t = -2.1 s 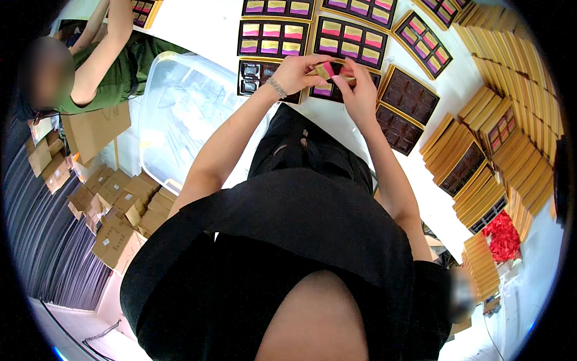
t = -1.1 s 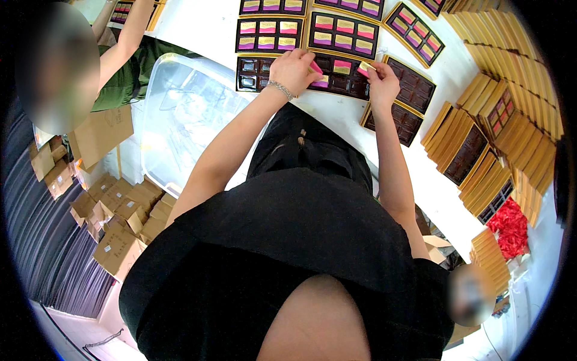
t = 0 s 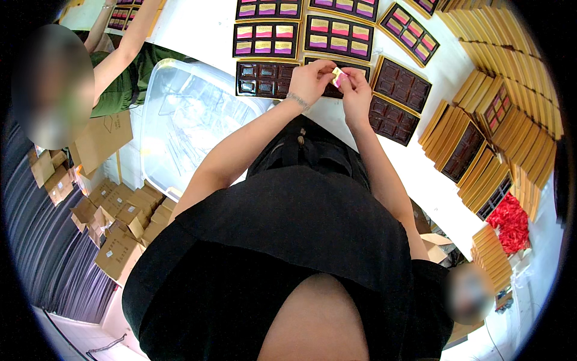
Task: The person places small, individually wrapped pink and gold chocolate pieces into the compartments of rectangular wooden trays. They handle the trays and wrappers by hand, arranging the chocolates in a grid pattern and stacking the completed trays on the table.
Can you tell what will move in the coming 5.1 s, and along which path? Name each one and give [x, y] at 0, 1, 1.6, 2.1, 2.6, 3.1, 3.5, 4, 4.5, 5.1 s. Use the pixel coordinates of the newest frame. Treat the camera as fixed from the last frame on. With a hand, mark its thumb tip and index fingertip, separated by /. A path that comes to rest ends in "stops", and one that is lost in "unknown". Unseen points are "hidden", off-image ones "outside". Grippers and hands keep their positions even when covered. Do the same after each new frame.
pink and gold wrapped chocolate: [339, 77] [355, 75] stops
purple and gold wrapped chocolate: hidden hidden outside [327, 63] [331, 77] [334, 88] stops
purple and gold wrapped chocolate: hidden outside outside [361, 75] [354, 94] stops
purple and gold wrapped chocolate: hidden hidden hidden hidden hidden hidden hidden hidden outside [244, 90]
purple and gold wrapped chocolate: hidden hidden hidden hidden hidden hidden hidden hidden outside [260, 90]
left hand: [335, 76]/[335, 68] [331, 101]/[337, 65] outside [326, 71]/[321, 60] [335, 88]/[349, 86] [320, 101]/[334, 86] [321, 109]/[335, 89] outside outside [248, 89]/[233, 84]
right hand: [341, 75]/[341, 68] [359, 66]/[365, 52] outside [360, 84]/[362, 70] [356, 100]/[355, 87] [337, 114]/[347, 90] [341, 112]/[349, 89] outside outside [267, 101]/[265, 86]

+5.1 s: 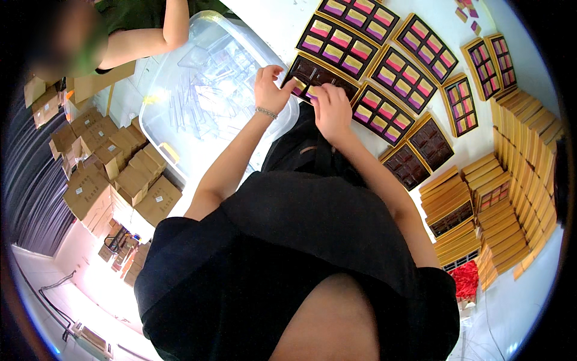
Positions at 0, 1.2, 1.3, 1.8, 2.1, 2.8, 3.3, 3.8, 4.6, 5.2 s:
purple and gold wrapped chocolate: hidden [406, 27] [342, 73] [334, 102] stops
pink and gold wrapped chocolate: hidden hidden hidden [297, 23] [304, 68] stops
pink and gold wrapped chocolate: hidden hidden hidden hidden hidden hidden hidden hidden [305, 42] [320, 76]
pink and gold wrapped chocolate: hidden hidden hidden hidden hidden hidden [455, 2] [454, 8] [346, 66] [345, 88]
left hand: [294, 82]/[281, 69] outside outside [294, 18]/[287, 19] [301, 66]/[292, 66] [309, 77]/[294, 59] outside outside [304, 40]/[303, 35] [317, 74]/[314, 71]
right hand: [311, 104]/[316, 89] [398, 36]/[402, 24] [345, 88]/[348, 72] [339, 117]/[336, 104] [334, 128]/[336, 105] [377, 76]/[380, 62] [450, 2]/outside [445, 10]/[455, 2] [353, 73]/[351, 66] [353, 91]/[350, 86]

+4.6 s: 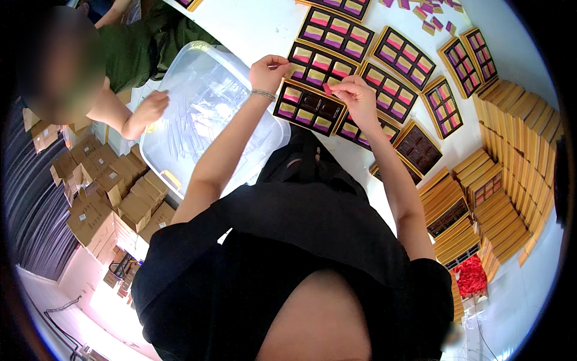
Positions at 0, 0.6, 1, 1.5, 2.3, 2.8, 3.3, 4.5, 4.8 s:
pink and gold wrapped chocolate: [289, 69] [306, 99] hidden hidden [312, 101] stops
pink and gold wrapped chocolate: [328, 88] [330, 109] stops
pink and gold wrapped chocolate: hidden hidden hidden hidden hidden [402, 44] [366, 116] [407, 133] [416, 137]
pink and gold wrapped chocolate: hidden hidden hidden hidden hidden [436, 56] [388, 131] hidden hidden
left hand: [288, 66]/[287, 62] [304, 97]/[300, 95] [309, 121]/[310, 101] [308, 127]/[314, 100] [406, 18]/[411, 12] [397, 44]/[397, 35] [360, 119]/[358, 106] [397, 154]/[413, 134] [412, 88]/[423, 70]
right hand: [336, 94]/[333, 87] [338, 110]/[335, 105] [319, 131]/[324, 108] [355, 97]/[360, 78] outside [433, 61]/[433, 46] [391, 134]/[395, 118] [400, 149]/[420, 140] [431, 130]/[443, 123]

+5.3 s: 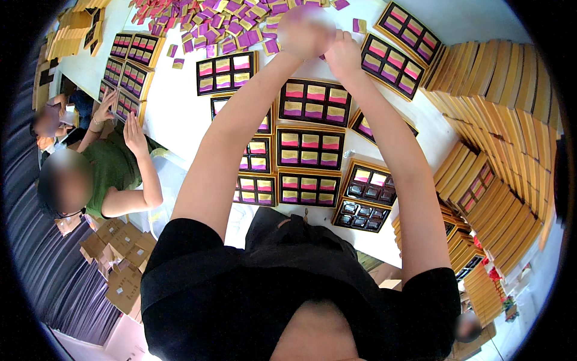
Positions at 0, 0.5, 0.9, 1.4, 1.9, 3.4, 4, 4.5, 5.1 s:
purple and gold wrapped chocolate: hidden [335, 97] [329, 210] [346, 221] hidden [347, 221] stops
purple and gold wrapped chocolate: [325, 55] [373, 142] [357, 222] [360, 221] hidden [361, 223] stops
purple and gold wrapped chocolate: hidden hidden hidden hidden hidden [375, 213] [379, 230] [377, 222] [375, 224]
left hand: [318, 36]/[327, 24] [326, 94]/[329, 80] [325, 202]/[325, 193] [345, 214]/[347, 209] [335, 222]/[348, 216] [305, 32]/[305, 22] [307, 2]/outside [299, 1]/outside [333, 9]/outside
right hand: [332, 45]/[331, 38] [381, 137]/[376, 129] [362, 211]/[364, 206] [366, 211]/[369, 208] [343, 225]/[359, 212] [371, 213]/[382, 200] [371, 231]/[386, 228] [376, 228]/[380, 219] [374, 231]/[374, 225]

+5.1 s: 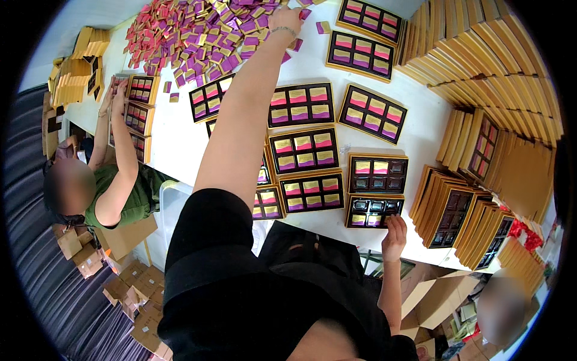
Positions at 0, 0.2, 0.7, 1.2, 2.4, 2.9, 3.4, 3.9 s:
purple and gold wrapped chocolate: [390, 219] [391, 221] [391, 221] [384, 208] [389, 222] stops
pink and gold wrapped chocolate: hidden [298, 12] [315, 28] [356, 198] [392, 184] [389, 199] [398, 170] hidden
pink and gold wrapped chocolate: hidden hidden hidden [351, 195] [335, 172] [355, 183] [359, 196] hidden
left hand: [302, 21]/[299, 11] [301, 22]/[299, 13] [314, 33]/[314, 25] [359, 204]/[362, 186] [333, 174]/[338, 170] [351, 191]/[352, 177] [356, 202]/[358, 195] [354, 222]/[367, 198]
right hand: [392, 227]/[390, 221] [392, 230]/[392, 221] [391, 230]/[393, 220] [387, 206]/[387, 197] [395, 188]/[397, 184] [392, 201]/[396, 197] [405, 170]/[400, 164] [383, 178]/[394, 158]

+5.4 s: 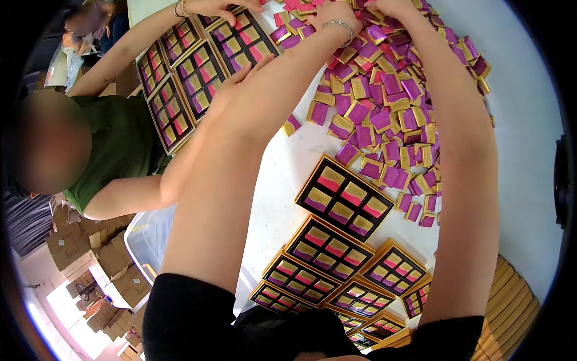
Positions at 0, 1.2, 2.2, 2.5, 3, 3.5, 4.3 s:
pink and gold wrapped chocolate: hidden [389, 356] hidden hidden [364, 343] stops
pink and gold wrapped chocolate: [362, 4] [411, 350] [377, 340] [370, 337] [370, 337] hidden hidden
purple and gold wrapped chocolate: hidden hidden hidden hidden hidden [421, 189] [380, 318]
purple and gold wrapped chocolate: hidden hidden hidden hidden hidden [434, 198] [386, 324]
left hand: [353, 18]/[342, 10] [384, 346]/[400, 336] [344, 336]/[364, 329] [340, 334]/[360, 329] [356, 330]/[378, 326] [415, 196]/[421, 187] [379, 321]/[377, 315]
right hand: [367, 6]/outside [412, 349]/[421, 344] [349, 330]/[370, 326] [346, 335]/[368, 332] [360, 339]/[381, 338] [432, 205]/[437, 195] [380, 325]/[391, 324]

